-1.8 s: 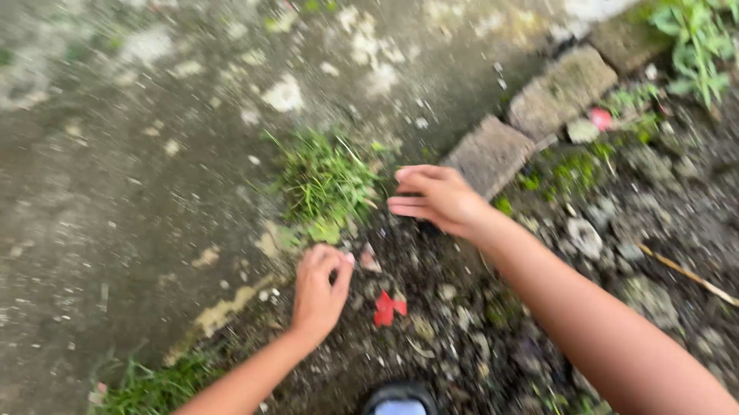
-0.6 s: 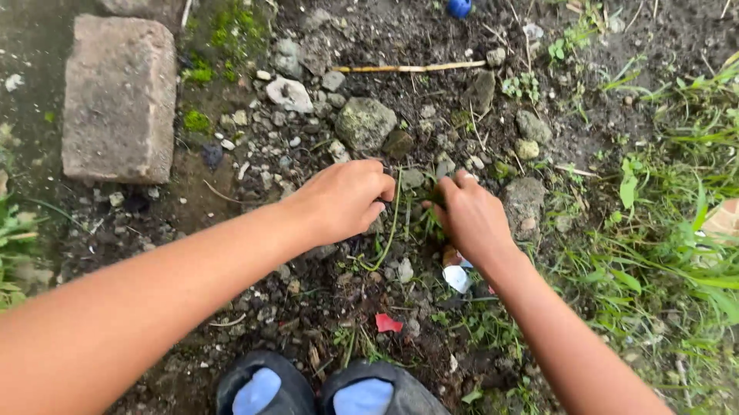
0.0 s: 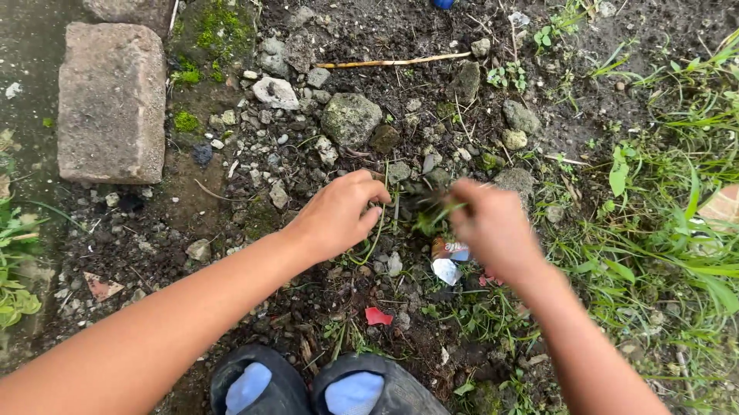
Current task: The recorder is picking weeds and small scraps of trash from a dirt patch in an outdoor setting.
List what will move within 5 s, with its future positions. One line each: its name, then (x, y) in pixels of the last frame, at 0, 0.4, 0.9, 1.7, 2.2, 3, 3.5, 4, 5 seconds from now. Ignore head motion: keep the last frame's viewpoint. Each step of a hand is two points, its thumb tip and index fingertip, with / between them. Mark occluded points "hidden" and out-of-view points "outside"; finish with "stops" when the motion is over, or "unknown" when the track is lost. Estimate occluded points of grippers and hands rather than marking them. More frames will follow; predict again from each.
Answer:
long curled green stem: (379, 228) (379, 228) (381, 205) (373, 193) (355, 174) (328, 195) stops
bunch of small green weeds: (434, 217) (424, 200) (411, 180) (441, 173) (491, 141) (544, 194) (419, 224) (466, 194) (450, 228)
left hand: (376, 212)/(382, 201) (378, 211)/(381, 201) (377, 217)/(368, 210) (365, 213)/(359, 214) (348, 190)/(344, 191) (381, 225)/(381, 207) (409, 222)/(411, 215) (393, 212)/(384, 207) (415, 233)/(414, 211)
right hand: (454, 202)/(450, 201) (469, 136)/(473, 140) (417, 192)/(414, 175) (422, 167)/(429, 168) (465, 139)/(476, 140) (512, 192)/(511, 185) (412, 231)/(418, 217) (453, 192)/(458, 188) (443, 231)/(453, 231)

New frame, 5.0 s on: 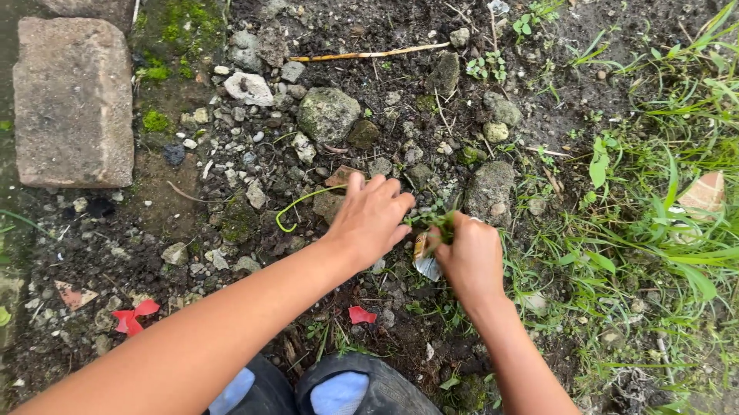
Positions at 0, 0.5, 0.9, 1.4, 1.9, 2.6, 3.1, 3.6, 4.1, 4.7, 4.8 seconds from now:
crumpled red and silver candy wrapper: (426, 256) (437, 221) (451, 219) (385, 70) (363, 64) stops
bunch of small green weeds: (441, 226) (544, 213) (517, 239) (473, 232) (500, 232) (431, 230) (439, 219) (411, 224) (385, 217) (388, 210) (406, 205)
left hand: (405, 231)/(405, 209) (399, 223)/(401, 217) (424, 213)/(452, 195) (360, 90)/(362, 48) (407, 233)/(401, 205) (364, 217)/(389, 202) (377, 229)/(377, 206) (373, 213)/(371, 206) (372, 210)/(369, 207) (356, 218)/(344, 218) (358, 227)/(342, 224)
right hand: (434, 230)/(444, 229) (513, 206)/(517, 206) (498, 243)/(508, 235) (465, 232)/(470, 221) (485, 220)/(486, 217) (420, 233)/(429, 218) (434, 219)/(433, 209) (396, 227)/(401, 209) (382, 223)/(386, 211) (385, 214)/(393, 206) (397, 208)/(404, 199)

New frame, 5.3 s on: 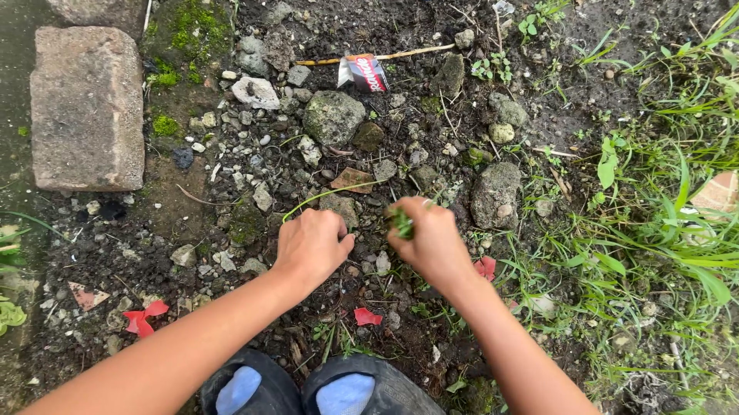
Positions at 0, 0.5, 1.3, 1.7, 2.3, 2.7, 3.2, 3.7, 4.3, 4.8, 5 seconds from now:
bunch of small green weeds: (401, 222) (377, 229) (479, 193) (412, 207) (347, 236) (455, 201) (428, 276) (424, 279) (432, 281) (506, 249) (460, 254)
left hand: (351, 238)/(340, 239) (350, 238)/(335, 242) (324, 238)/(325, 238) (333, 227)/(325, 226) (336, 228)/(329, 226) (400, 198)/(384, 205) (386, 270)/(386, 262) (381, 275)/(382, 271) (367, 289)/(382, 271) (365, 283)/(374, 272) (364, 277)/(372, 269)
right hand: (396, 228)/(395, 216) (385, 233)/(390, 219) (437, 199)/(434, 203) (397, 218)/(396, 211) (348, 241)/(348, 230) (430, 206)/(429, 202) (432, 283)/(422, 262) (421, 288)/(428, 270) (426, 292)/(435, 268) (463, 250)/(472, 251) (447, 258)/(454, 249)

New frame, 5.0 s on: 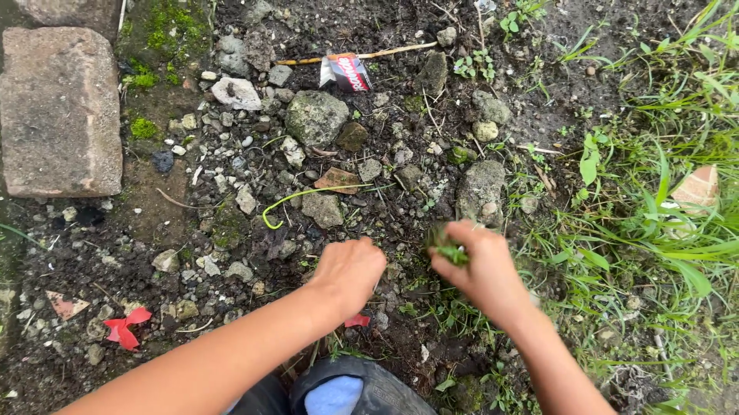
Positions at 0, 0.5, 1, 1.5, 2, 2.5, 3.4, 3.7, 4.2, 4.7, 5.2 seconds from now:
bunch of small green weeds: (451, 251) (431, 288) (422, 280) (549, 247) (466, 270) (446, 265) (510, 238) (525, 265) (469, 246) (506, 259) (512, 278)
left hand: (355, 275)/(364, 267) (371, 236)/(368, 241) (370, 237)/(371, 236) (390, 227)/(383, 226) (394, 238)/(393, 234) (405, 246)/(408, 238) (404, 234)/(407, 228) (399, 234)/(403, 229) (398, 233)/(402, 228) (390, 234)/(394, 229) (389, 234)/(393, 229)
right hand: (438, 255)/(445, 246) (429, 290)/(426, 273) (435, 289)/(428, 264) (499, 238)/(502, 235) (458, 280)/(468, 259) (441, 276)/(450, 256) (492, 237)/(499, 227) (505, 261)/(513, 253) (447, 237)/(477, 237) (487, 246)/(493, 245) (488, 276)/(490, 268)

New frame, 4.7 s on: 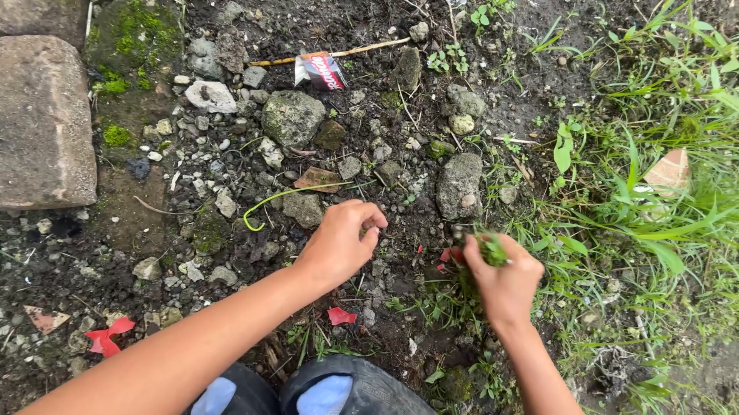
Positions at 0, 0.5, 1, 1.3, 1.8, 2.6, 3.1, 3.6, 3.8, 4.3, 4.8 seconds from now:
bunch of small green weeds: (491, 250) (498, 269) (427, 243) (454, 246) (428, 261) (463, 259) (432, 262) (430, 258) (432, 253) (430, 255) (433, 273)
left hand: (375, 231)/(380, 226) (375, 231)/(378, 226) (367, 235)/(377, 239) (360, 238)/(370, 240) (359, 259)/(369, 256) (361, 255)/(370, 251) stops
right hand: (472, 239)/(478, 238) (475, 269)/(476, 261) (414, 245)/(425, 237) (436, 247)/(439, 238) (412, 262)/(413, 250) (445, 260)/(448, 256) (421, 264)/(421, 256) (413, 254)/(420, 243) (421, 248)/(424, 245) (418, 250)/(422, 242) (421, 268)/(422, 260)

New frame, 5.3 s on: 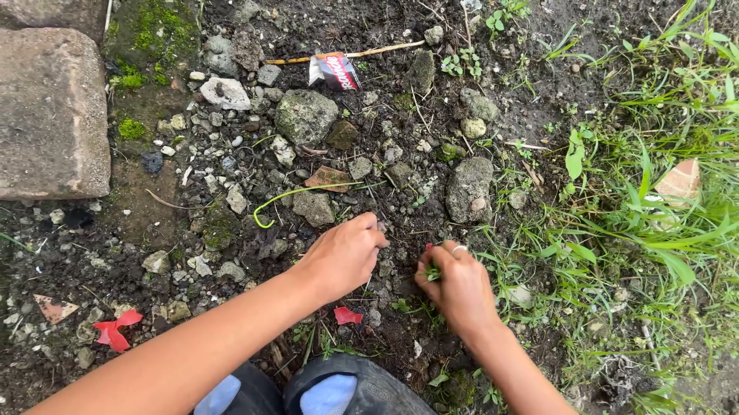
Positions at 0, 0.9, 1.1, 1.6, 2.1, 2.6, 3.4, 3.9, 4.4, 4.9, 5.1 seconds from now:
bunch of small green weeds: (433, 272) (305, 187) (110, 174) outside hidden hidden hidden hidden hidden hidden hidden
left hand: (371, 252)/(380, 247) (190, 188)/(190, 169) outside outside outside (290, 172)/(295, 127) (343, 232)/(351, 219) (337, 242)/(345, 231) (329, 275)/(327, 271) (397, 224)/(398, 223) (468, 206)/(467, 203)
right hand: (422, 275)/(430, 264) (276, 217)/(284, 215) (86, 223)/(103, 222) outside (88, 167)/(112, 163) (420, 193)/(425, 195) (375, 287)/(377, 279) (377, 284)/(380, 275) (398, 252)/(399, 245) (513, 239)/(515, 236) (520, 257)/(513, 246)

